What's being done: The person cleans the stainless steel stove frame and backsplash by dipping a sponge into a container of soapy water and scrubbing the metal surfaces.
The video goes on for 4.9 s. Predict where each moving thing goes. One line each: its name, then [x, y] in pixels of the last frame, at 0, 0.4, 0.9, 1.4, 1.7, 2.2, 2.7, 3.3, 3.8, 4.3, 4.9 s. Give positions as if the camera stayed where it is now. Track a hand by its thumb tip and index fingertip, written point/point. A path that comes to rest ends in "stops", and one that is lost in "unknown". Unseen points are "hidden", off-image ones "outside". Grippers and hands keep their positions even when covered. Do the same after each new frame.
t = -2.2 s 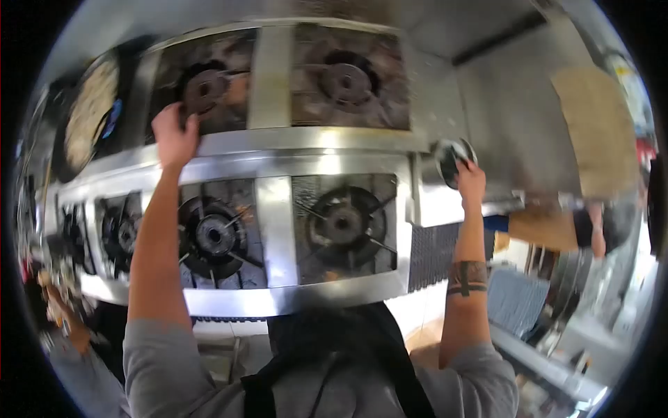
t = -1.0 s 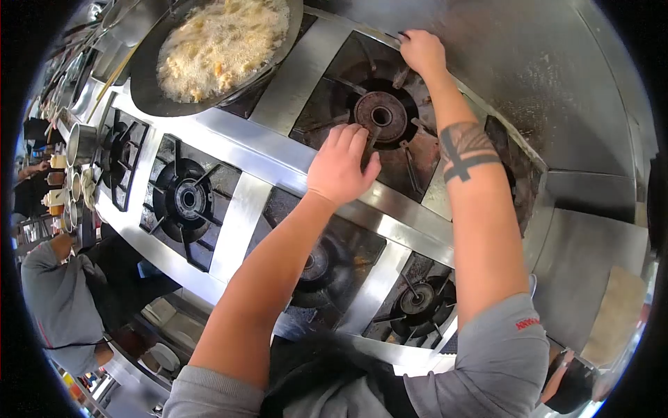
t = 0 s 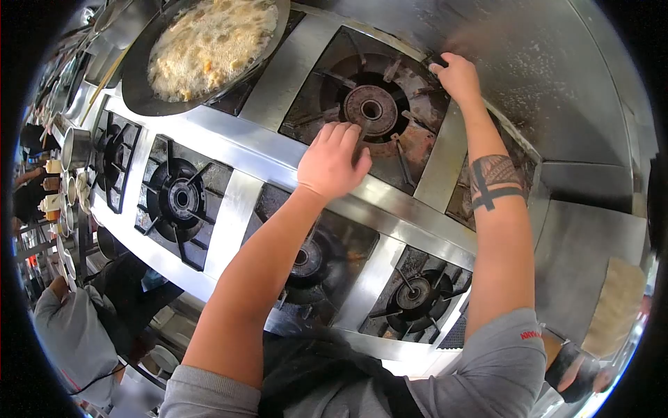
dark scouring sponge: [437, 62] [429, 63] [430, 63] [397, 44] [411, 51] [431, 63] [450, 76] [431, 66] [334, 24] [377, 36] [465, 88]
right hand: [432, 65]/[442, 53] [427, 69]/[435, 57] [432, 65]/[433, 58] [399, 49]/[398, 41] [353, 27]/[351, 26] [365, 32]/[363, 29] [450, 80]/[446, 66] [431, 65]/[430, 59] [349, 30]/[347, 29] [384, 47]/[384, 39] [465, 87]/[465, 77]

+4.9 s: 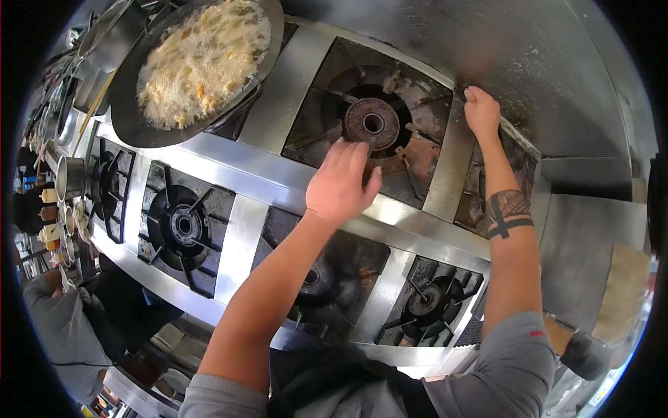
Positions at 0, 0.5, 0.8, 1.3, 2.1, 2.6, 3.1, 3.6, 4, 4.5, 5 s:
dark scouring sponge: [464, 94] [406, 42] [406, 29] [424, 47] [379, 14] [420, 41] [444, 61] [470, 71] hidden hidden hidden
left hand: [377, 170]/[367, 143] [374, 170]/[363, 143] [369, 169]/[359, 145] [366, 168]/[358, 143] [369, 168]/[352, 138] [370, 169]/[355, 137] [369, 168]/[354, 134] [374, 166]/[361, 133] [374, 166]/[366, 133] [372, 166]/[366, 135] [363, 163]/[360, 135]
right hand: [465, 93]/[464, 83] [420, 44]/[410, 34] [420, 50]/[398, 34] [428, 58]/[403, 37] [399, 38]/[376, 15] [440, 62]/[411, 40] [466, 83]/[441, 63] [483, 92]/[470, 70] [467, 64]/[455, 40] [490, 84]/[478, 61] [504, 119]/[490, 102]

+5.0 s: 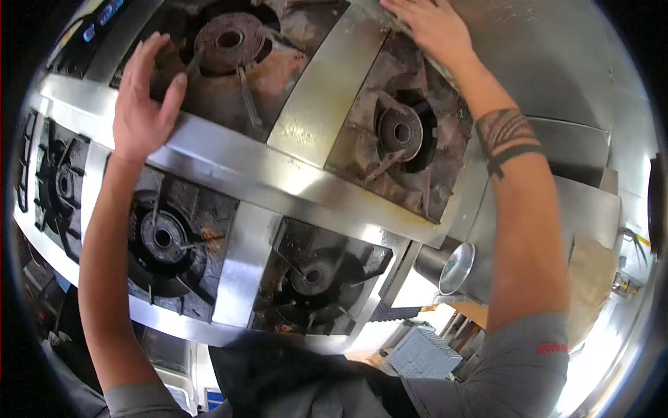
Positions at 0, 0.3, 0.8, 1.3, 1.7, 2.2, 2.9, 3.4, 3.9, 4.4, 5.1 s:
dark scouring sponge: hidden [449, 58] hidden hidden hidden [508, 118] [442, 255] [317, 148] [335, 88] [349, 46] [292, 144]
right hand: [422, 32]/[398, 8] [462, 67]/[437, 44] [460, 66]/[430, 44] [452, 57]/[422, 32] outside [528, 132]/[526, 117] [449, 263]/[455, 251] [326, 189]/[324, 151] [314, 77]/[334, 61] [331, 76]/[344, 54] [287, 153]/[301, 129]

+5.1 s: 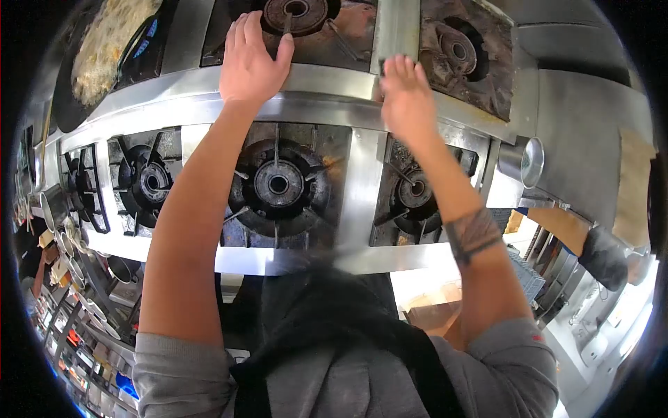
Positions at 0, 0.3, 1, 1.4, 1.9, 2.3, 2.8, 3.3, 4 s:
dark scouring sponge: [388, 68] [389, 68] [391, 68] hidden hidden hidden hidden outside hidden
right hand: [387, 75]/[392, 56] [394, 18]/outside [393, 69]/[395, 47] outside [391, 2]/outside [388, 13]/[387, 4] [395, 17]/[395, 6] [397, 5]/outside [395, 23]/[401, 5]

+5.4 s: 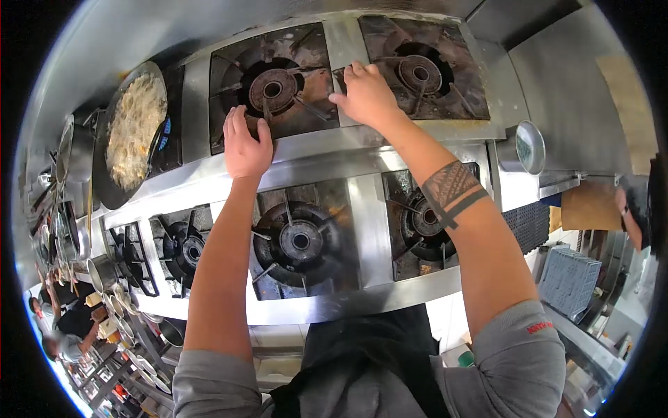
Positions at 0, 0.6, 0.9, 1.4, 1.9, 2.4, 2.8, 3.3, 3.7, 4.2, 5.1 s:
dark scouring sponge: [343, 78] [353, 73] [355, 71] [345, 115] [350, 62] hidden hidden hidden hidden hidden hidden
right hand: [339, 91]/[350, 70] [355, 93]/[347, 70] [359, 91]/[352, 67] [355, 131]/[353, 110] [343, 84]/[345, 63] [343, 76]/[347, 59] [346, 84]/[348, 68] [345, 93]/[348, 76] [338, 34]/[338, 29] [340, 44]/[340, 39] [349, 95]/[347, 74]

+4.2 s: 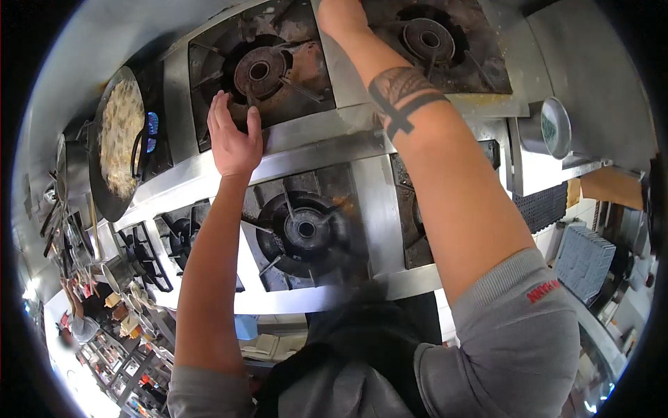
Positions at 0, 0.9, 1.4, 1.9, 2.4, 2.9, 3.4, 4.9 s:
dark scouring sponge: hidden hidden [357, 74] [347, 76] [347, 82] [347, 88] [347, 93] [565, 121]
left hand: [254, 110]/[227, 94] [257, 111]/[228, 96] [256, 108]/[227, 93] [256, 108]/[228, 93] [256, 109]/[226, 92] [256, 109]/[227, 93] [255, 109]/[226, 93] [230, 146]/[230, 156]
right hand: [329, 12]/[329, 6] [344, 69]/[339, 45] [345, 95]/[340, 76] [337, 90]/[336, 77] [334, 65]/[326, 39] [335, 72]/[330, 49] [350, 115]/[338, 96] [564, 126]/[562, 113]

